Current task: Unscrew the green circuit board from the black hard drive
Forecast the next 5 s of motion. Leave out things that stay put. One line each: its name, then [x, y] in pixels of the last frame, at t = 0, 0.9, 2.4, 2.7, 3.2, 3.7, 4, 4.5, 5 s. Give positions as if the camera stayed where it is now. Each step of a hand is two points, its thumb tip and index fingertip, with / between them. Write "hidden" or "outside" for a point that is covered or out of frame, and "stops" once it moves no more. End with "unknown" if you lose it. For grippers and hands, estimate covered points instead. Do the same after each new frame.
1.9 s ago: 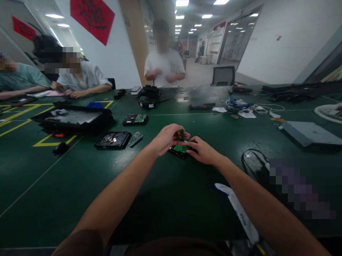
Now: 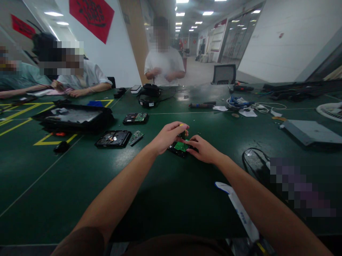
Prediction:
black and yellow screwdriver: [183, 133] [181, 132] [173, 124] [173, 124] [172, 123] [191, 131] [194, 132] [204, 138] [202, 139]
left hand: [187, 125]/[189, 128] [185, 124]/[187, 129] [173, 114]/[177, 118] [173, 114]/[176, 117] [171, 113]/[175, 116] [190, 123]/[193, 124] [192, 128]/[195, 125] [189, 155]/[179, 140] [185, 159]/[180, 136]
right hand: [188, 150]/[184, 142] [188, 150]/[184, 143] [188, 150]/[185, 143] [188, 150]/[185, 143] [190, 145]/[188, 140] [195, 139]/[194, 128] [196, 137]/[194, 125] [203, 138]/[203, 133] [202, 140]/[200, 134]

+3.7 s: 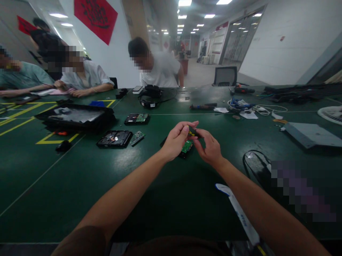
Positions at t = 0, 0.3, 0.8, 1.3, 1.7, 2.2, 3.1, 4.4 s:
black hard drive with green circuit board: [182, 149] [182, 149] [181, 144] [181, 144] [181, 145] [181, 145] [183, 147] [190, 151]
black and yellow screwdriver: [192, 132] [195, 134] [204, 139] [203, 140] [204, 140] [204, 140] [205, 140] [209, 140]
left hand: [191, 125]/[194, 125] [193, 130]/[196, 127] [189, 156]/[180, 141] [186, 160]/[181, 137] [187, 159]/[180, 136] [180, 160]/[184, 137] [175, 162]/[183, 142] [181, 163]/[186, 135]
right hand: [196, 140]/[195, 129] [196, 138]/[195, 127] [204, 140]/[203, 135] [202, 142]/[201, 135] [204, 141]/[203, 133] [203, 141]/[202, 135] [205, 142]/[204, 139] [207, 141]/[207, 140]

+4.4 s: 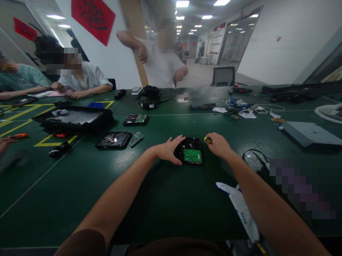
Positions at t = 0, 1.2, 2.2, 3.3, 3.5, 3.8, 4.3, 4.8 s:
black and yellow screwdriver: [208, 140] [199, 148] [211, 126] [211, 123] [211, 133] [209, 134] [207, 134] [206, 136]
left hand: [181, 164]/[185, 136] [189, 166]/[192, 151] [190, 166]/[192, 154] stops
right hand: [207, 141]/[206, 140] [195, 150]/[195, 150] [206, 126]/[207, 123] [209, 122]/[216, 110] [209, 132]/[214, 120] [206, 136]/[214, 121] [205, 138]/[211, 123] [202, 140]/[209, 125]

